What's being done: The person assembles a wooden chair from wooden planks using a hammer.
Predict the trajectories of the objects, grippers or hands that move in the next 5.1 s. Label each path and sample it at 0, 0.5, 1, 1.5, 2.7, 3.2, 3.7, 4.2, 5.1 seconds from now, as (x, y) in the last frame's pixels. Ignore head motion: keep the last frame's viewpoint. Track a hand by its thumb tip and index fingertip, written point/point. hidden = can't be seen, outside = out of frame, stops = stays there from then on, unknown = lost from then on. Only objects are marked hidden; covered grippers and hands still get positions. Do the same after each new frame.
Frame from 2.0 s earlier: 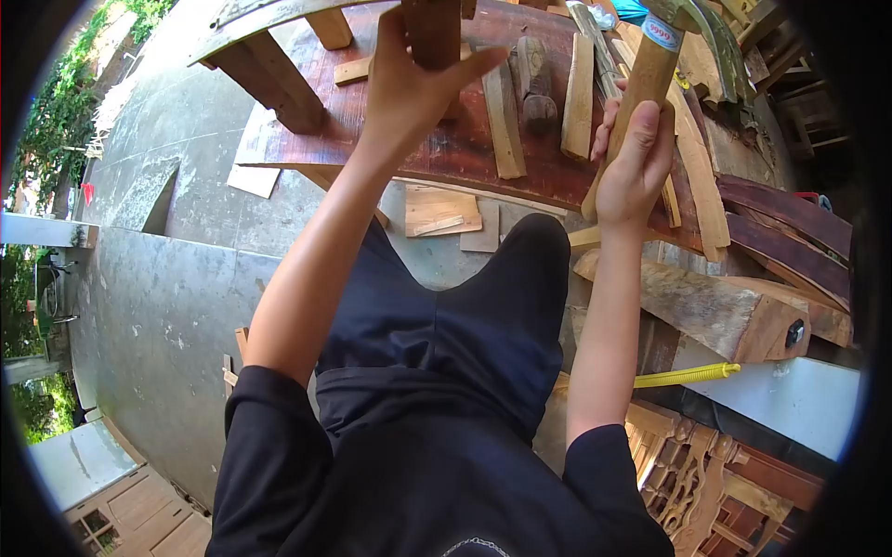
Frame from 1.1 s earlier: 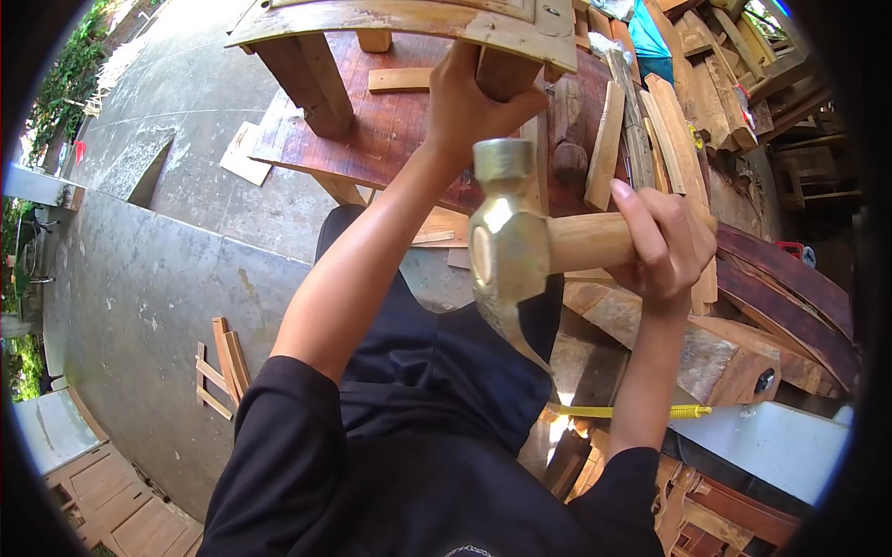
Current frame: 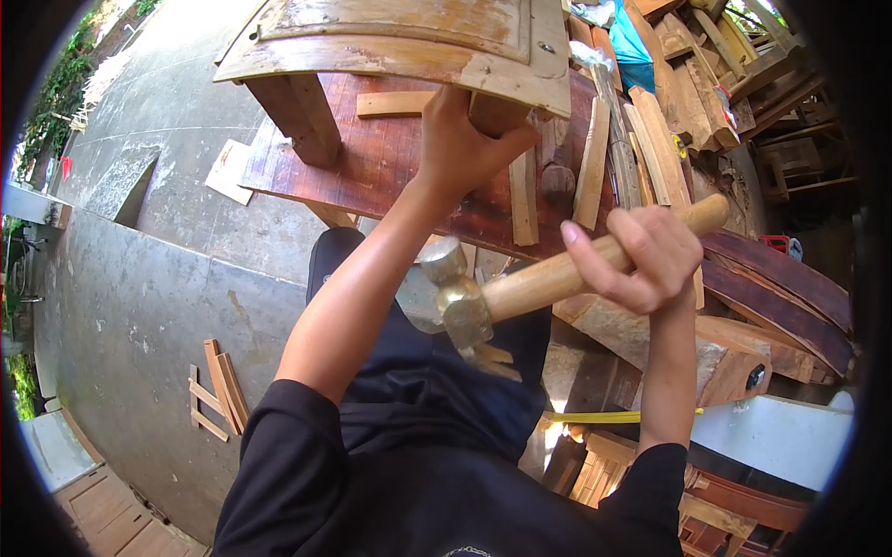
claw hammer with wooden handle: (544, 285) (554, 256) (578, 170) (555, 243) (589, 283) (613, 293) (608, 290) (591, 280) (645, 276)
small wooden chair: (404, 39) (402, 39) (395, 32) (396, 31) (339, 57) outside outside outside outside
left hand: (513, 127)/(497, 102) (529, 137)/(496, 86) (531, 125)/(496, 78) (530, 122)/(491, 58) (527, 116)/(496, 65) (520, 104)/(502, 71) (512, 111)/(501, 85) (494, 107)/(482, 82) (511, 128)/(506, 94)
right hand: (582, 240)/(565, 227) (592, 224)/(585, 203) (595, 194)/(602, 156) (600, 218)/(597, 199) (572, 297)/(607, 260) (612, 310)/(625, 288) (602, 304)/(612, 286) (581, 298)/(585, 282) (632, 300)/(620, 276)

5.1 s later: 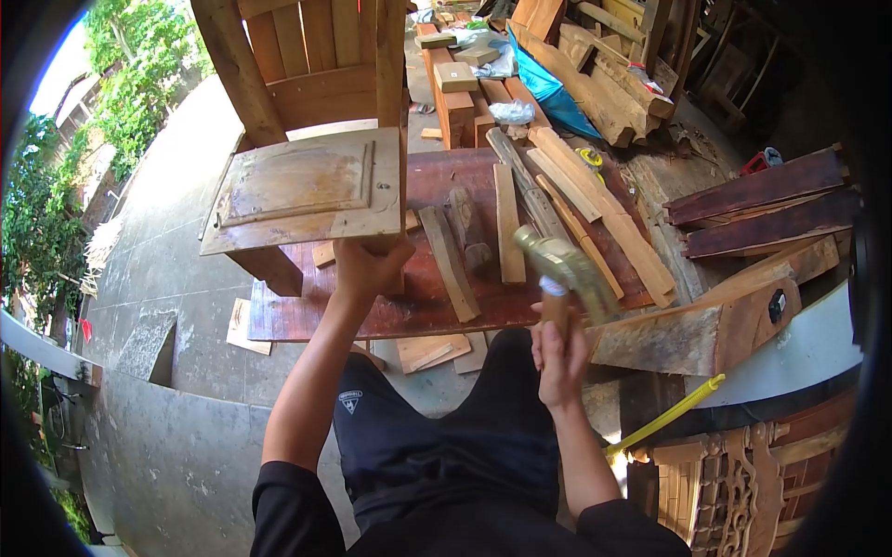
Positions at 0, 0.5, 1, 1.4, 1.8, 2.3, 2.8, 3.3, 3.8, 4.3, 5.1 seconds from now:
claw hammer with wooden handle: (556, 299) (565, 266) (517, 260) (523, 254) (509, 261) (532, 280) (561, 270) (601, 216) (556, 202) (586, 221) (587, 208)
small wooden chair: (307, 164) (331, 159) (368, 156) (369, 157) (344, 162) (292, 183) stops
left hand: (403, 242)/(391, 219) (423, 247)/(410, 220) (450, 260)/(431, 221) (448, 259)/(428, 221) (436, 259)/(418, 225) (394, 237)/(382, 222) (395, 237)/(377, 219) (394, 238)/(377, 222) (395, 239)/(377, 223) (393, 236)/(384, 237) (393, 237)/(383, 235)
right hand: (547, 325)/(538, 309) (558, 293)/(550, 278) (515, 285)/(513, 269) (519, 279)/(513, 264) (508, 289)/(505, 271) (531, 302)/(528, 287) (556, 293)/(551, 283) (576, 224)/(567, 216) (529, 243)/(532, 251) (531, 253)/(540, 271) (536, 248)/(540, 267)

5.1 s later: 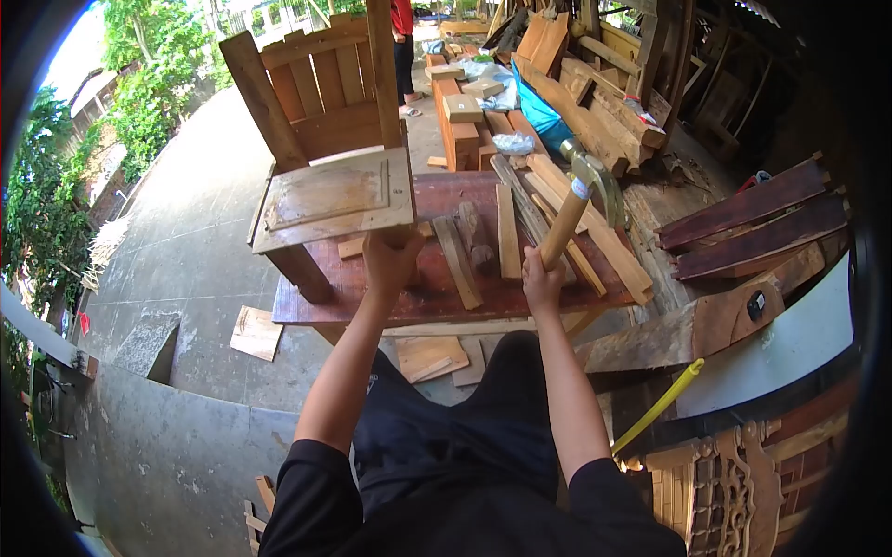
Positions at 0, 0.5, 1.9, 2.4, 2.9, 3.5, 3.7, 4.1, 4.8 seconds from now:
claw hammer with wooden handle: (569, 213) (560, 216) (572, 216) (569, 216) (559, 208) (518, 156) (561, 108) (553, 120) (579, 91)
left hand: (417, 228)/(408, 227) (417, 230)/(410, 230) (418, 229)/(407, 223) (355, 287)/(342, 271) (303, 258)/(262, 243) (309, 256)/(307, 250) stops
right hand: (528, 246)/(532, 261) (525, 247)/(529, 261) (529, 246)/(532, 260) (524, 247)/(528, 259) (520, 247)/(521, 254) (534, 222)/(540, 194) (562, 187)/(566, 156) (566, 192)/(570, 157) (589, 157)/(586, 128)

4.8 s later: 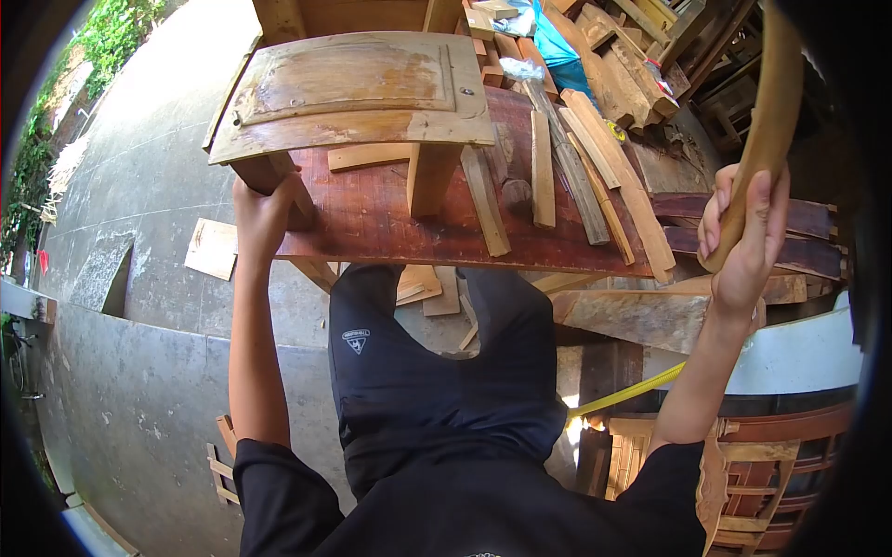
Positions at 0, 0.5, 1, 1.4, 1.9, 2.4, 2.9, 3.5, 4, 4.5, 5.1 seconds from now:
claw hammer with wooden handle: (775, 97) (767, 84) (630, 133) (583, 191) (585, 202) stops
small wooden chair: (355, 84) (352, 82) (350, 74) (348, 72) (396, 58) (396, 58) (396, 55) (378, 60) (377, 60) (509, 23) (350, 66)
left hand: (290, 178)/(288, 168) (289, 179)/(287, 166) (288, 180)/(286, 167) (288, 177)/(287, 167) (256, 224)/(190, 175) (426, 8)/(397, 5) (414, 18)/(376, 34) (406, 26)/(371, 38) (409, 24)/(372, 38) (436, 94)/(444, 103) (476, 181)/(413, 129)
right hand: (766, 174)/(753, 129) (761, 178)/(753, 130) (659, 211)/(664, 172) (591, 241)/(583, 232) (578, 243)/(573, 233) (575, 247)/(573, 237) (577, 251)/(576, 237) stops

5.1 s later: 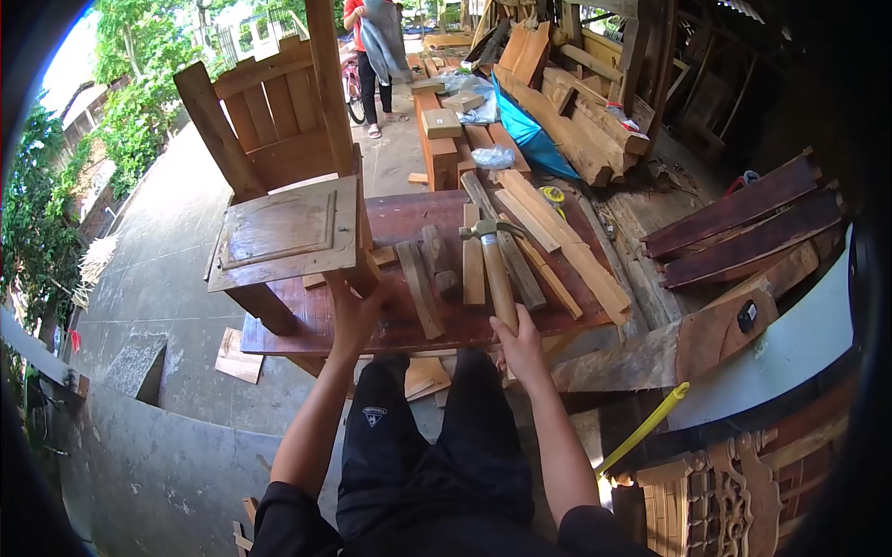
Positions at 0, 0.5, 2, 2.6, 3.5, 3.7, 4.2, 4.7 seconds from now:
claw hammer with wooden handle: (498, 278) (496, 275) (481, 269) (482, 277) (489, 273) stops
small wooden chair: (286, 216) (285, 214) (265, 228) (265, 228) (292, 214) (292, 215) (290, 214) (285, 208)
left hand: (389, 281)/(339, 251) (377, 283)/(357, 269) (254, 314)/(200, 292) (267, 306)/(250, 286) (227, 247)/(215, 259) (219, 253)/(209, 264) (219, 257)/(211, 269) (221, 257)/(214, 274)
right hand: (495, 320)/(501, 312) (493, 316)/(499, 309) (485, 307)/(508, 299) (478, 311)/(505, 294) (485, 307)/(510, 293) stops

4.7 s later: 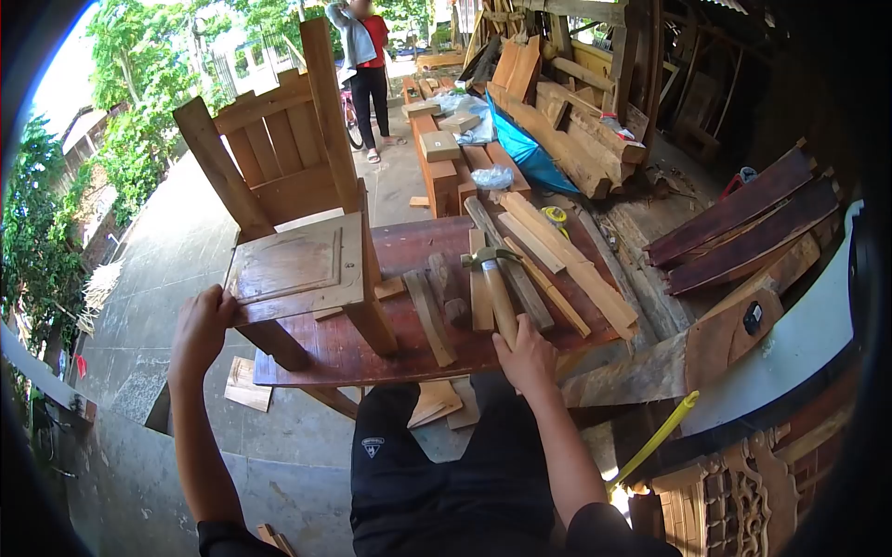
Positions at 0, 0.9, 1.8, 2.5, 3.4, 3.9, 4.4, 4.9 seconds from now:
small wooden chair: (293, 244) (296, 247) (295, 246) (295, 246) (291, 249) (291, 249) (295, 258) (299, 268)
left hand: (232, 295)/(225, 311) (230, 295)/(225, 310) (229, 294)/(227, 312) (231, 296)/(224, 312) (196, 322)/(206, 323) (239, 336)/(240, 326) unknown
right hand: (498, 335)/(520, 322) (498, 335)/(520, 322) (498, 336)/(520, 324) (498, 338)/(520, 325) (500, 340)/(521, 328) (499, 340)/(519, 323) (410, 339)/(432, 287) (360, 333)/(381, 300)

